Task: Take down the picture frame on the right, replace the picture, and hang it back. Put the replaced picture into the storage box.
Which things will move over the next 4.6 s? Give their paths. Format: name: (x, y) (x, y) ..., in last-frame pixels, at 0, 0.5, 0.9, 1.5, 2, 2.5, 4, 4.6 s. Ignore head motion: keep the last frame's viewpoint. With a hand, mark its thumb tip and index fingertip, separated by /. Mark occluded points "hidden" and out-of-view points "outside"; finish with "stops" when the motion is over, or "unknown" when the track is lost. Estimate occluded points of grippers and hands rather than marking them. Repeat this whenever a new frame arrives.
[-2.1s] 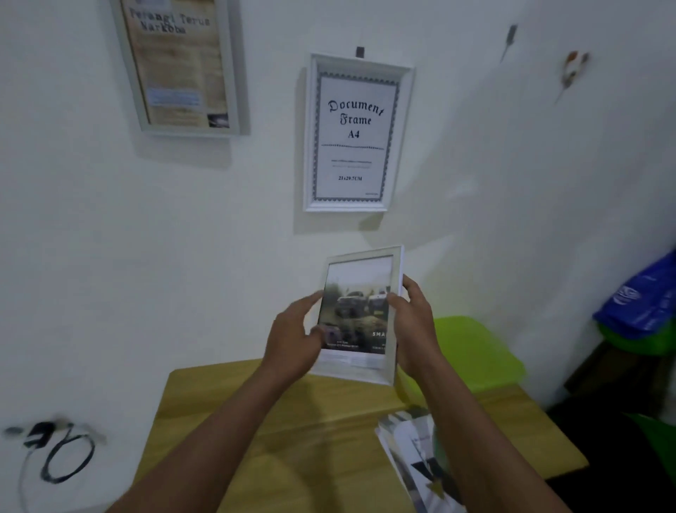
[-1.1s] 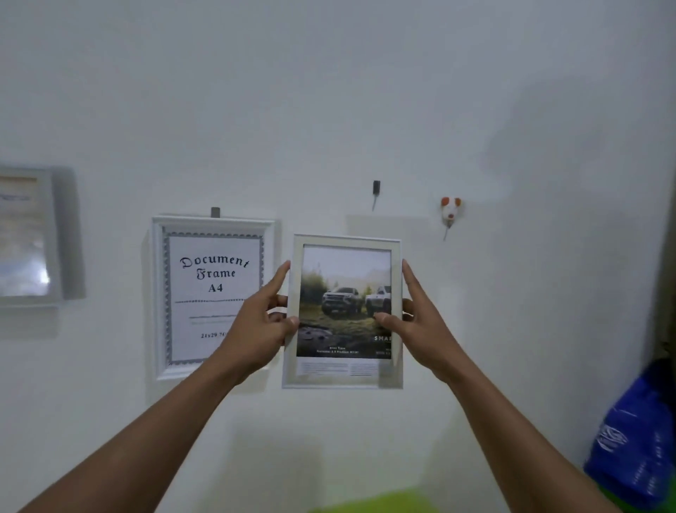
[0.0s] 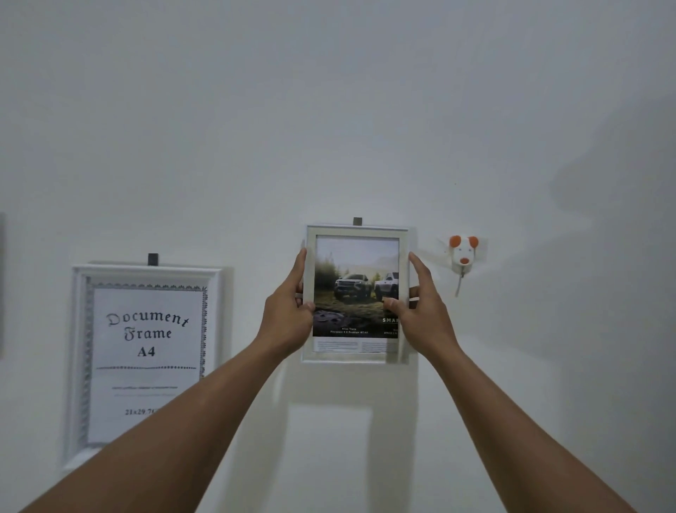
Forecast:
left hand: (310, 301)/(305, 244) (309, 300)/(302, 244) (315, 298)/(298, 244) (311, 291)/(306, 252) (314, 292)/(308, 250) (314, 293)/(314, 252) outside outside
right hand: (388, 296)/(411, 251) (388, 299)/(411, 253) (390, 297)/(413, 257) (390, 295)/(413, 261) (391, 295)/(414, 262) (396, 294)/(416, 263) outside outside

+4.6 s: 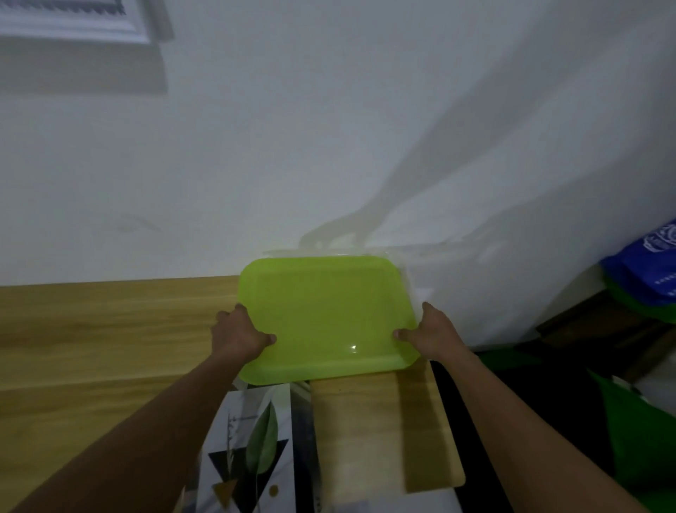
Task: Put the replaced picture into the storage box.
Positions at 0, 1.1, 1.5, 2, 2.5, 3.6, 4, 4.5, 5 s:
green plastic lid: (327, 318) (151, 335) (39, 353) (51, 346) stops
stack of pictures with leaf print on top: (254, 453) (254, 453) (254, 453) (254, 453) (254, 453) (241, 481) (224, 487) (213, 491) (204, 493)
left hand: (279, 336)/(242, 317) (50, 374)/(46, 329) outside outside (26, 376)/(25, 353) (195, 478)/(180, 446) (194, 478)/(169, 447) (179, 479)/(158, 454) (167, 481)/(149, 454)
right hand: (389, 335)/(412, 323) (222, 349)/(258, 311) (103, 367)/(131, 328) (97, 359)/(135, 343) (117, 361)/(154, 335) (265, 493)/(279, 458) (257, 483)/(279, 436) (235, 479)/(273, 429) (226, 469)/(275, 422)

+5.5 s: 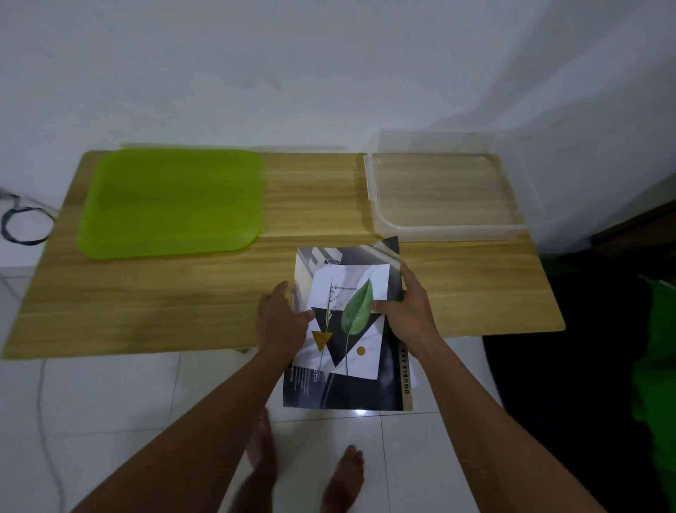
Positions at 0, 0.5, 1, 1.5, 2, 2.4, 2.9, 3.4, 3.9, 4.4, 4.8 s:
green plastic lid: (173, 202) (173, 202) (173, 202) (173, 202) (173, 202) (173, 202) (173, 202) (173, 202) (173, 202) (179, 206) (196, 192)
stack of pictures with leaf print on top: (348, 326) (371, 303) (430, 221) (476, 178) (466, 188) (442, 187) (436, 205) (436, 199) stops
left hand: (316, 310)/(288, 282) (336, 290)/(312, 246) (391, 212)/(360, 146) (407, 180)/(389, 143) (401, 222)/(376, 151) (398, 227)/(374, 148) (408, 225)/(379, 148) (339, 180)/(304, 153) (124, 191)/(98, 180) (99, 221)/(78, 201) (93, 207)/(97, 172)
right hand: (368, 307)/(393, 262) (411, 288)/(450, 230) (483, 187)/(540, 134) (506, 141)/(517, 87) (459, 141)/(427, 114) (428, 144)/(406, 125) (442, 206)/(431, 171) (389, 153)/(389, 137) (233, 182)/(260, 178) (238, 208)/(257, 194) (268, 191)/(296, 164)

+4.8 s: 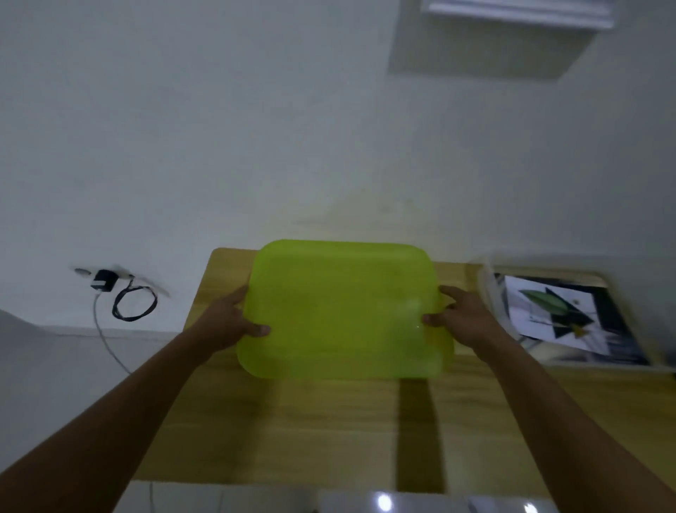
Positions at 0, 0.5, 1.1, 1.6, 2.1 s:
green plastic lid: (344, 310) (541, 320) (592, 313) stops
left hand: (275, 336)/(258, 286) (481, 335)/(446, 276) (545, 326)/(515, 295) (543, 326)/(510, 298) (542, 324)/(506, 288)
right hand: (421, 319)/(439, 288) (643, 344)/(632, 315) (671, 324)/(671, 302) (666, 322)/(673, 300) (671, 322)/outside

